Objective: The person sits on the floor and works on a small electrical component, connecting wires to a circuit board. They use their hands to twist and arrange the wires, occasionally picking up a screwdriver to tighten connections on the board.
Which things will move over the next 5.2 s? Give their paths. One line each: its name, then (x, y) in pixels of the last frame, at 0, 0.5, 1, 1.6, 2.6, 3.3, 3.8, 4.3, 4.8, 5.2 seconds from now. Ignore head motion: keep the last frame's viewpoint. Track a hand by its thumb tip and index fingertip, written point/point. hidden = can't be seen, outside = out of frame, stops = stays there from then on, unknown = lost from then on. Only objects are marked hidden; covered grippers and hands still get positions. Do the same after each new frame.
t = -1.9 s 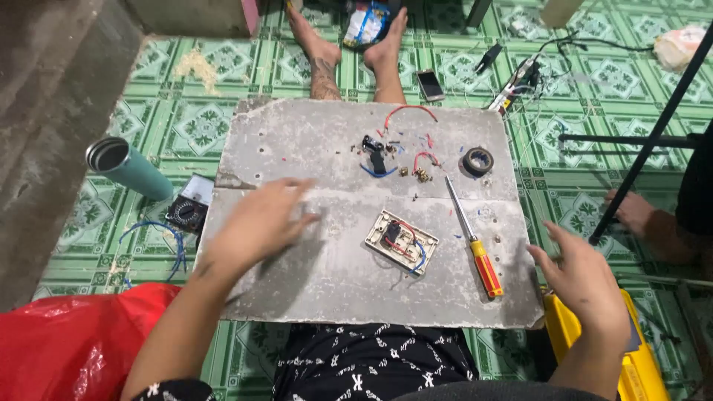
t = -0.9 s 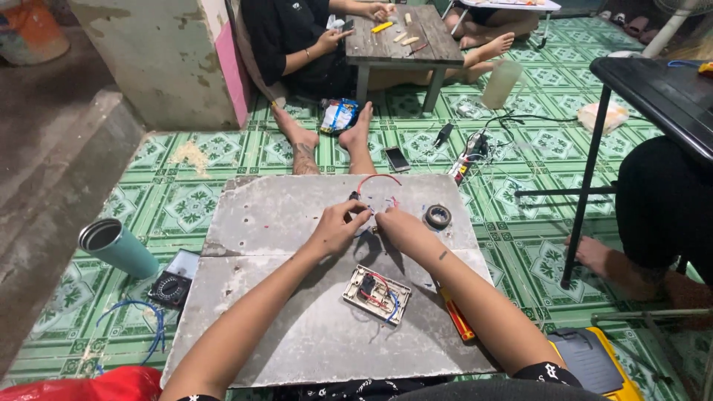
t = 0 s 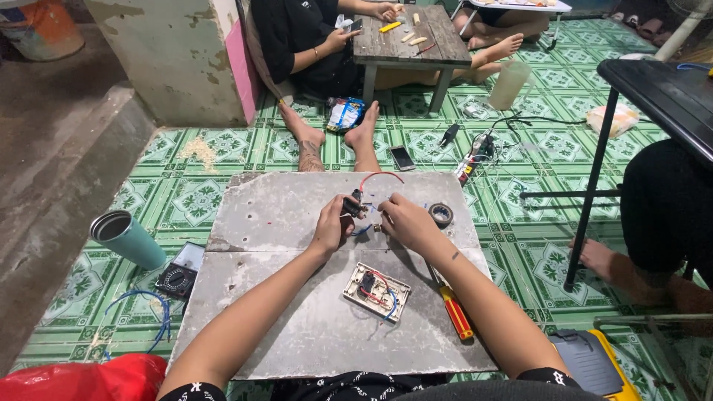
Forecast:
small black socket module: (352, 207) (357, 207) (361, 207) (361, 211) (362, 213) (364, 215) (367, 214) (366, 220) stops
left hand: (339, 196)/(359, 202) (349, 199)/(360, 202) (355, 203)/(359, 200) (359, 217)/(367, 199) (364, 221)/(364, 199) (368, 223)/(366, 204) (366, 219)/(366, 204) (369, 227)/(369, 206) stops
right hand: (383, 217)/(383, 210) (382, 216)/(382, 209) (384, 207)/(379, 203) (380, 211)/(376, 199) (379, 208)/(373, 197) (381, 210)/(376, 200) (381, 210)/(374, 204) (380, 216)/(370, 212) stops

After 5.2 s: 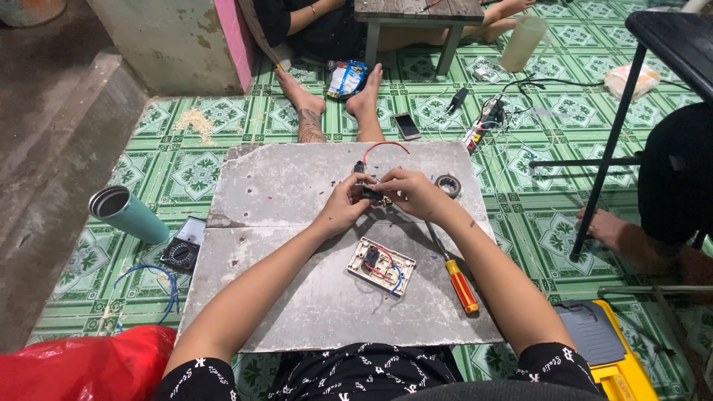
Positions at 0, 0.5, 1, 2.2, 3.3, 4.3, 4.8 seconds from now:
right hand: (384, 191)/(374, 188) (392, 193)/(387, 180) (391, 201)/(389, 194) (388, 184)/(382, 175) (384, 184)/(376, 178) (387, 188)/(379, 183) (390, 191)/(384, 184)

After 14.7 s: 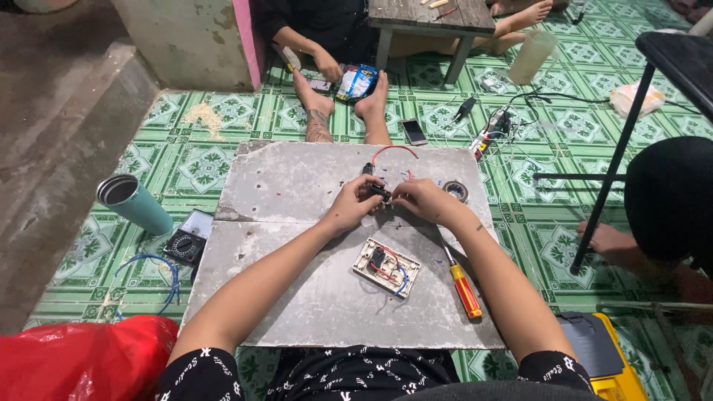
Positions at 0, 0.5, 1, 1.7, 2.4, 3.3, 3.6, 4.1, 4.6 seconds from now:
short red wire with brass terminals: (389, 202) (386, 201) (387, 200) (396, 197) (395, 196) (394, 195) (395, 196) (399, 191) (397, 197)
right hand: (394, 200)/(394, 198) (392, 205)/(391, 198) (388, 206)/(388, 199) (397, 193)/(392, 186) (398, 196)/(391, 190) (395, 192)/(389, 185) stops

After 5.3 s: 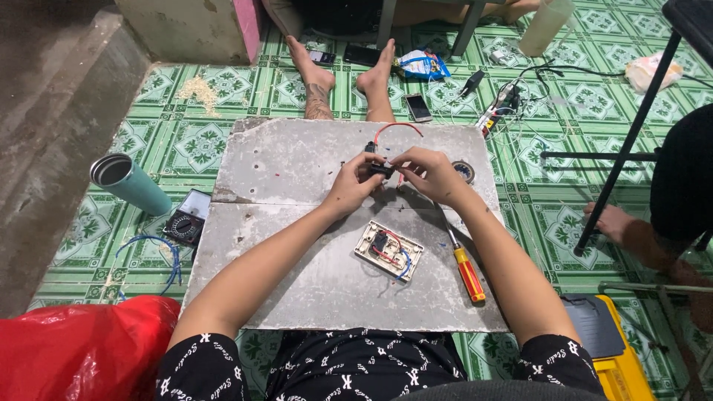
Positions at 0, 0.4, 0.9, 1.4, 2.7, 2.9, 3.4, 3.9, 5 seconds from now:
small black socket module: (381, 169) (357, 153) (354, 153) (358, 154) (377, 165) (378, 165) (381, 169) stops
left hand: (382, 176)/(385, 161) (364, 157)/(363, 147) (360, 153)/(360, 146) (365, 156)/(364, 147) (378, 170)/(383, 157) (380, 171)/(383, 159) (384, 176)/(388, 156) (387, 179)/(392, 157) (386, 181)/(391, 162)
right hand: (401, 169)/(392, 162) (399, 182)/(397, 174) (377, 190)/(374, 167) (393, 170)/(391, 164) (397, 165)/(394, 158) (403, 154)/(400, 149) (404, 153)/(399, 154) (401, 157)/(396, 156) (403, 155)/(397, 145)

